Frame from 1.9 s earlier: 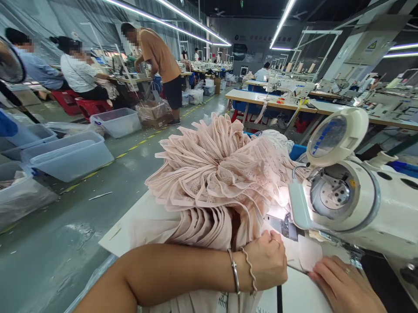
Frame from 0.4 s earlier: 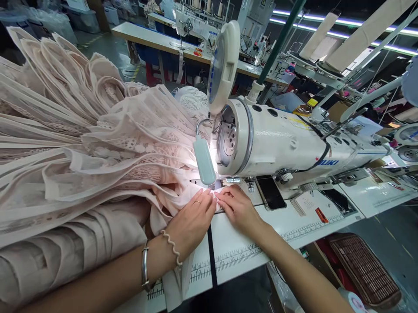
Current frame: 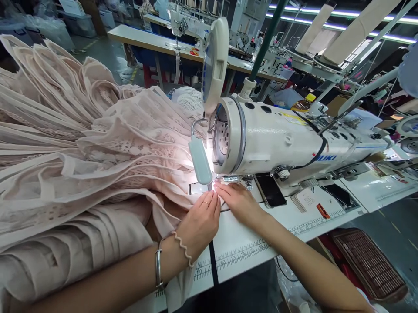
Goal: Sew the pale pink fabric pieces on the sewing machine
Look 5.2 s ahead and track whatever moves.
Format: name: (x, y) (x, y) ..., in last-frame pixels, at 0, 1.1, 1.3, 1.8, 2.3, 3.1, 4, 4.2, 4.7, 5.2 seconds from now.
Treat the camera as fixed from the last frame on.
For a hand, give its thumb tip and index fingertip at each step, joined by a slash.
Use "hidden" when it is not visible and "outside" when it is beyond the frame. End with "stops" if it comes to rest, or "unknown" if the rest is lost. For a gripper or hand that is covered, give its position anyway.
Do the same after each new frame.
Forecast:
pale pink fabric piece: (175, 198) (183, 190) (183, 189) (183, 186) (183, 186) (172, 183) stops
left hand: (214, 209)/(220, 198) (210, 204)/(218, 194) (210, 203)/(218, 193) (209, 201)/(219, 190) (208, 199)/(217, 190) (198, 187)/(208, 191) (206, 195)/(210, 197) (209, 197)/(207, 201) (205, 199)/(206, 203) (194, 197)/(209, 194)
right hand: (226, 195)/(212, 190) (228, 194)/(212, 187) (227, 193)/(212, 187) (227, 193)/(214, 190) (227, 192)/(215, 190) (228, 197)/(214, 195) (232, 193)/(217, 192) (230, 196)/(217, 199) (228, 201)/(214, 203) (229, 199)/(214, 200)

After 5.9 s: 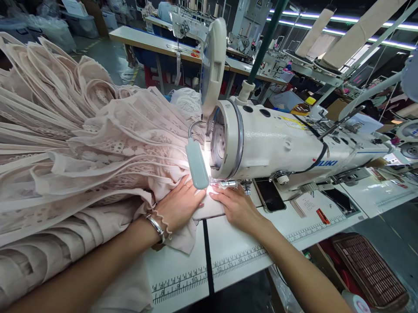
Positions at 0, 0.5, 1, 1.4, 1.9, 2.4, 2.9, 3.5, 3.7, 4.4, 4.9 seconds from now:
pale pink fabric piece: (167, 184) (165, 186) (164, 187) (158, 205) (153, 224) (129, 285) stops
left hand: (198, 197)/(203, 197) (198, 201)/(206, 197) (199, 203)/(207, 199) (202, 187)/(204, 192) (209, 170)/(210, 170) outside/(259, 308) (233, 230)/(246, 240) unknown
right hand: (226, 201)/(210, 195) (224, 202)/(211, 202) (224, 204)/(211, 204) (226, 208)/(210, 204) (223, 210)/(208, 206) (220, 222)/(208, 222) (231, 301)/(225, 274) (240, 258)/(228, 252) (238, 257)/(225, 256) stops

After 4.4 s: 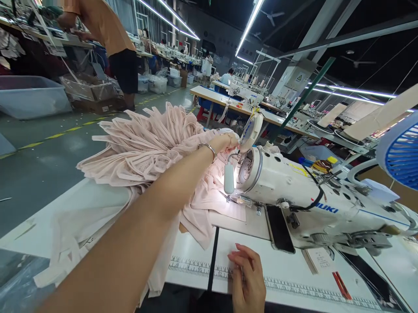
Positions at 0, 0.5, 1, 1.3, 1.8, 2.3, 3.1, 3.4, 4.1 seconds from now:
orange-handled thread snips: (341, 285) (341, 285) (341, 285) (341, 285) (341, 285) (341, 285) (344, 280) (358, 279) (254, 268)
left hand: (256, 132)/(252, 130) (214, 204)/(220, 197) (209, 201)/(215, 198) (217, 209)/(222, 208) (216, 198)/(219, 198) unknown
right hand: (240, 264)/(230, 260) (240, 265)/(229, 260) (241, 267)/(230, 263) (241, 266)/(230, 262) (240, 267)/(229, 263) (244, 254)/(234, 252) (344, 282)/(338, 271) (365, 285)/(352, 277) (246, 264)/(248, 268)

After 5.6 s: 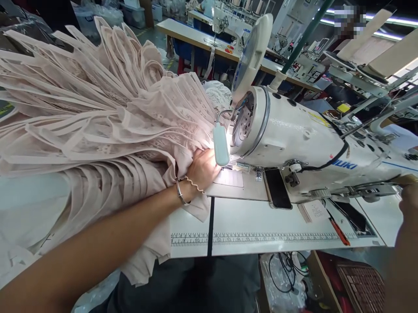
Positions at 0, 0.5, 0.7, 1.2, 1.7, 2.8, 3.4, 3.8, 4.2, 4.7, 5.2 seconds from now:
left hand: (219, 159)/(218, 166) (218, 160)/(217, 166) (218, 160)/(218, 166) (219, 160)/(217, 167) (218, 159)/(213, 168) (218, 161)/(216, 166) (219, 161)/(216, 170) (219, 162)/(215, 170) (220, 161)/(217, 169) (225, 183)/(231, 185) (225, 182)/(223, 189)

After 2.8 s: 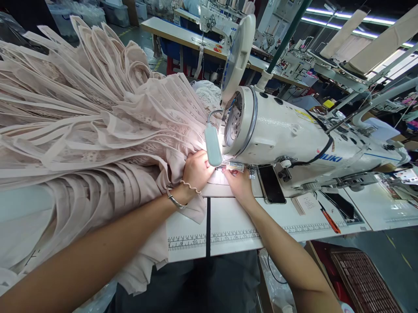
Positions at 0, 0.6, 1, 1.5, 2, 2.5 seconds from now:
left hand: (212, 162)/(210, 167) (212, 161)/(210, 170) (213, 162)/(209, 171) (213, 161)/(211, 170) (220, 183)/(225, 185) (220, 182)/(218, 189)
right hand: (225, 169)/(223, 174) (221, 169)/(228, 177) (223, 168)/(228, 177) (219, 164)/(218, 163) (224, 184)/(228, 190) (224, 185)/(225, 191)

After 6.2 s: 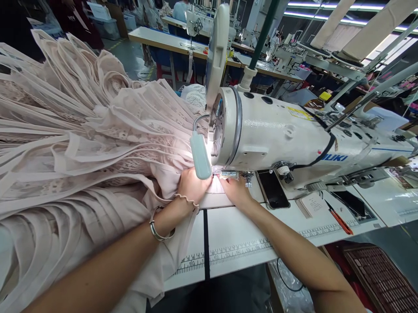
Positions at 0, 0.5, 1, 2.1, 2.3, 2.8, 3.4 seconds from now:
pale pink fabric piece: (171, 184) (171, 183) (171, 183) (172, 183) (174, 183) (195, 193) (188, 190)
left hand: (209, 174)/(204, 180) (209, 175)/(204, 180) (208, 176)/(204, 180) (209, 188)/(213, 190) (214, 197)/(212, 205) (202, 167)/(201, 172) (200, 172)/(206, 176)
right hand: (220, 177)/(213, 173) (219, 177)/(214, 172) (223, 177)/(215, 174) (225, 191)/(229, 197) (221, 188)/(212, 183) stops

